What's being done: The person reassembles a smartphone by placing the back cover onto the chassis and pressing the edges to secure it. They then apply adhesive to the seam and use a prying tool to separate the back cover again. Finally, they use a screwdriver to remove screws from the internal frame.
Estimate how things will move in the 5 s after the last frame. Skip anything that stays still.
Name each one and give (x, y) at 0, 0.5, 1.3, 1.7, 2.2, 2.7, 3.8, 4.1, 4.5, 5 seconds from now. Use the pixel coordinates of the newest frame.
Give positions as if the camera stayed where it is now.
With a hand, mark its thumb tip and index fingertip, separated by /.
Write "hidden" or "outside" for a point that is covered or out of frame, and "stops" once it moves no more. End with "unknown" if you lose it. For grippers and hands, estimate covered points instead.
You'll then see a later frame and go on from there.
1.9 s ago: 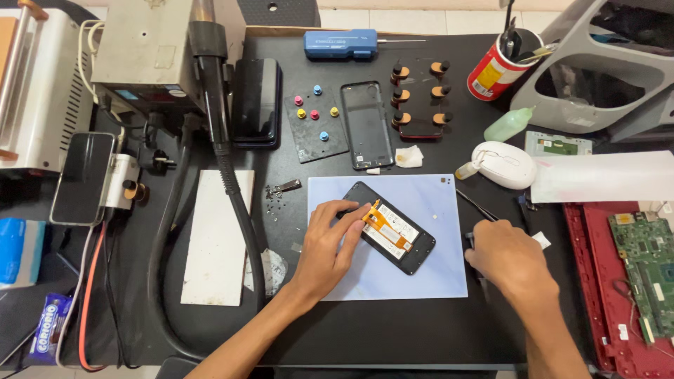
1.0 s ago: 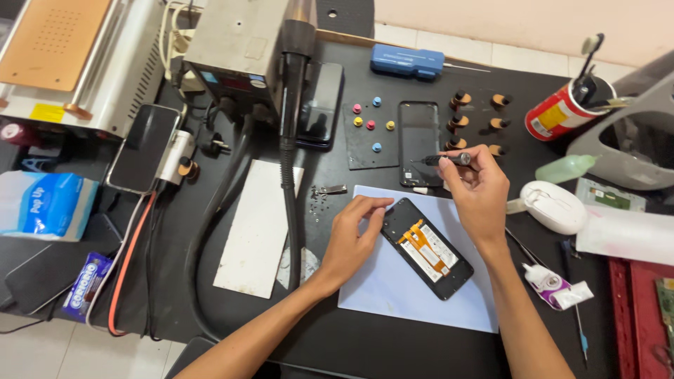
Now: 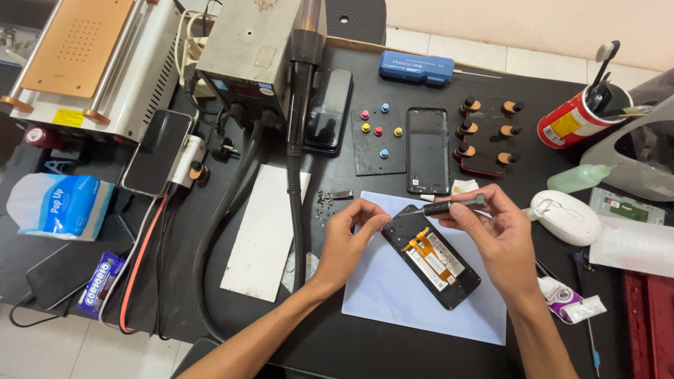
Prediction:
left hand: (386, 219)/(384, 222) (378, 218)/(382, 230) (402, 239)/(397, 206) (418, 273)/(415, 228) (420, 275)/(416, 227) (419, 276)/(415, 227) (419, 277)/(414, 228) (419, 277)/(414, 229) (418, 277)/(414, 228) (418, 270)/(416, 230)
right hand: (459, 208)/(457, 201) (452, 225)/(456, 216) (460, 219)/(483, 189) (450, 218)/(465, 203) (440, 221)/(462, 208) (446, 213)/(461, 203) (438, 218)/(461, 211) (441, 221)/(456, 211) (443, 213)/(459, 196) (450, 205)/(459, 199)

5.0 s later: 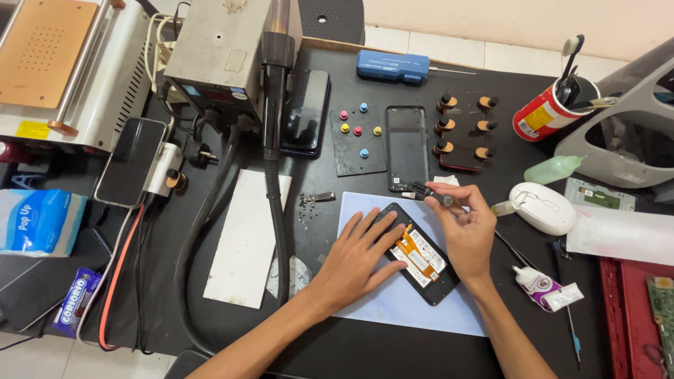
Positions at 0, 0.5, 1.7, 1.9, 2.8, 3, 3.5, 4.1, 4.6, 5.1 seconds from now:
black precision screwdriver: (429, 194) (440, 198) (402, 223) (400, 226) (391, 232) (387, 238) (389, 237) (391, 237) (442, 180) (424, 177)
smartphone chassis with battery and orange flex cable: (417, 254) (414, 253) (406, 252) (404, 251) (404, 251) (405, 251) (406, 252) (406, 252) (411, 252) (412, 252)
left hand: (402, 267)/(398, 228) (383, 236)/(380, 214) (365, 224)/(367, 205) (373, 233)/(369, 215) (376, 237)/(369, 215) stops
right hand: (430, 201)/(439, 195) (450, 201)/(460, 195) (407, 233)/(419, 218) (403, 238)/(411, 224) (398, 239)/(404, 229) (391, 248)/(403, 235) (395, 246)/(398, 236) (396, 239)/(398, 236) (443, 184)/(449, 171) (427, 181)/(431, 173)

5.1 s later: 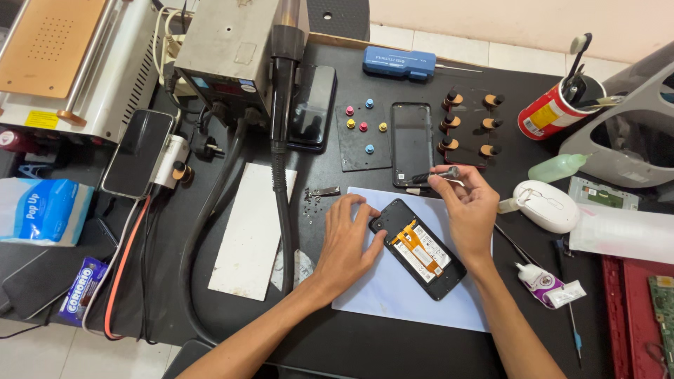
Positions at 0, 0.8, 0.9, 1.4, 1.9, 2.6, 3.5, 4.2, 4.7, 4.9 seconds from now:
black precision screwdriver: (432, 176) (438, 182) (435, 194) (423, 212) (421, 218) (427, 215) (433, 213) (427, 206) (390, 207) (387, 208)
smartphone chassis with battery and orange flex cable: (418, 249) (419, 249) (419, 248) (420, 249) (420, 249) (420, 249) (420, 249) (417, 247) (405, 251) (404, 251)
left hand: (383, 235)/(375, 213) (383, 230)/(375, 211) (383, 227)/(376, 207) (378, 223)/(376, 215) (377, 225)/(376, 217) (386, 228)/(383, 212) (384, 223)/(383, 216) (388, 233)/(365, 191) (396, 278)/(381, 231) (397, 278)/(378, 229)
right hand: (434, 179)/(438, 172) (447, 184)/(450, 175) (444, 199)/(447, 186) (432, 219)/(431, 205) (431, 225)/(427, 210) (438, 222)/(434, 207) (443, 219)/(446, 207) (434, 212)/(460, 194) (395, 218)/(403, 204) (392, 219)/(399, 205)

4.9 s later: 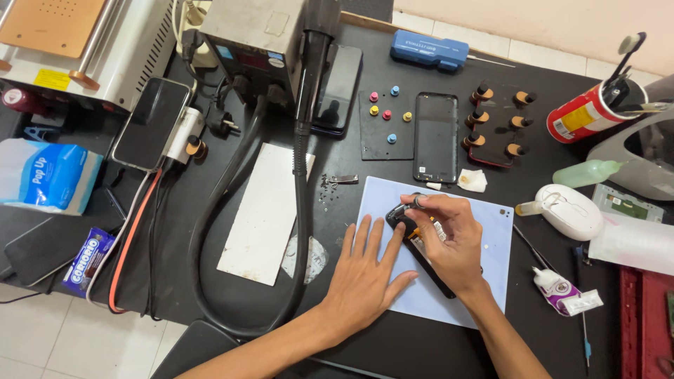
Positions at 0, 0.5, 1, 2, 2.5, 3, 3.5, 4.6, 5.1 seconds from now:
black precision screwdriver: (411, 203) (405, 202) (405, 203) (403, 207) (410, 205) (409, 205) (427, 200) (435, 213) (433, 214)
smartphone chassis with battery and orange flex cable: (423, 248) (421, 248) (422, 248) (426, 248) (425, 249) (424, 249) (428, 244) (437, 246) (437, 246)
left hand: (414, 275)/(398, 225) (410, 270)/(398, 225) (407, 267)/(400, 226) (398, 262)/(399, 226) (398, 260)/(399, 225) (397, 263)/(400, 225) (400, 267)/(398, 227) (394, 235)/(391, 230) (390, 231)/(390, 233)
right hand: (414, 215)/(424, 201) (409, 213)/(418, 201) (407, 215)/(414, 206) (398, 219)/(409, 209) (402, 211)/(412, 205) (406, 213)/(412, 207) (435, 201)/(452, 196) (460, 206)/(482, 203) (448, 220)/(472, 212)

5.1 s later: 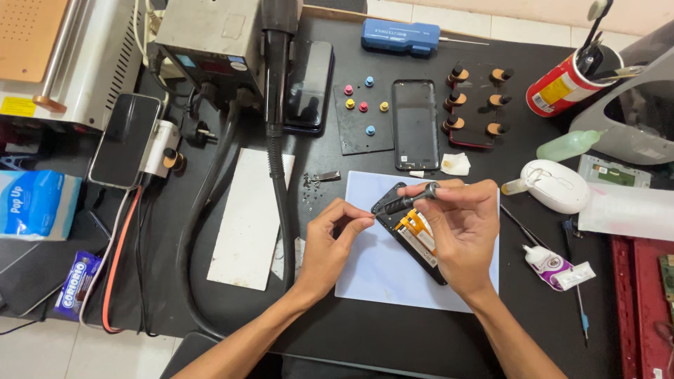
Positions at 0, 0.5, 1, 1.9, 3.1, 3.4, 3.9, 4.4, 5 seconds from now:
black precision screwdriver: (406, 201) (417, 179) (407, 175) (405, 168) (408, 171) (405, 172) (416, 168) (468, 162) (487, 158)
left hand: (369, 222)/(369, 224) (364, 226)/(379, 205) (395, 252)/(389, 213) (396, 253)/(386, 211) (397, 255)/(386, 212) (397, 255)/(386, 210) (395, 256)/(387, 210) (395, 258)/(387, 211) (392, 252)/(389, 213)
right hand: (422, 206)/(445, 196) (431, 183)/(445, 172) (417, 180)/(425, 168) (408, 179)/(421, 169) (402, 178)/(416, 175) (402, 177)/(413, 174) (424, 171)/(428, 164) (470, 172)/(463, 157) (408, 264)/(427, 193)

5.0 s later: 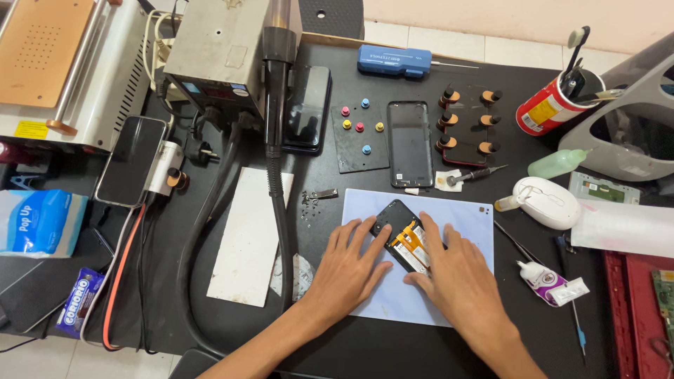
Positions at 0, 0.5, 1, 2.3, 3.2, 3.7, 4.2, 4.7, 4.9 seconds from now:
smartphone chassis with battery and orange flex cable: (411, 242) (407, 245) (385, 247) (374, 247) (367, 233) (372, 230) (378, 236) (374, 239) (371, 226)
black phone back cover: (410, 144) (410, 144) (410, 144) (473, 186) (465, 193) (412, 223) (391, 233) (379, 238) (375, 223)
left hand: (390, 267)/(386, 228) (382, 253)/(378, 227) (378, 250)/(383, 228) (371, 242)/(380, 230) (336, 216)/(382, 215) (357, 225)/(371, 200) (379, 248)/(372, 194) (377, 249)/(351, 189) (381, 253)/(343, 186)
right hand: (406, 279)/(422, 208) (397, 271)/(427, 217) (416, 176)/(442, 155) (469, 220)/(473, 186) (495, 208)/(454, 186) (417, 244)/(421, 202) (382, 266)/(394, 220) (365, 288)/(383, 225) (393, 266)/(391, 223)

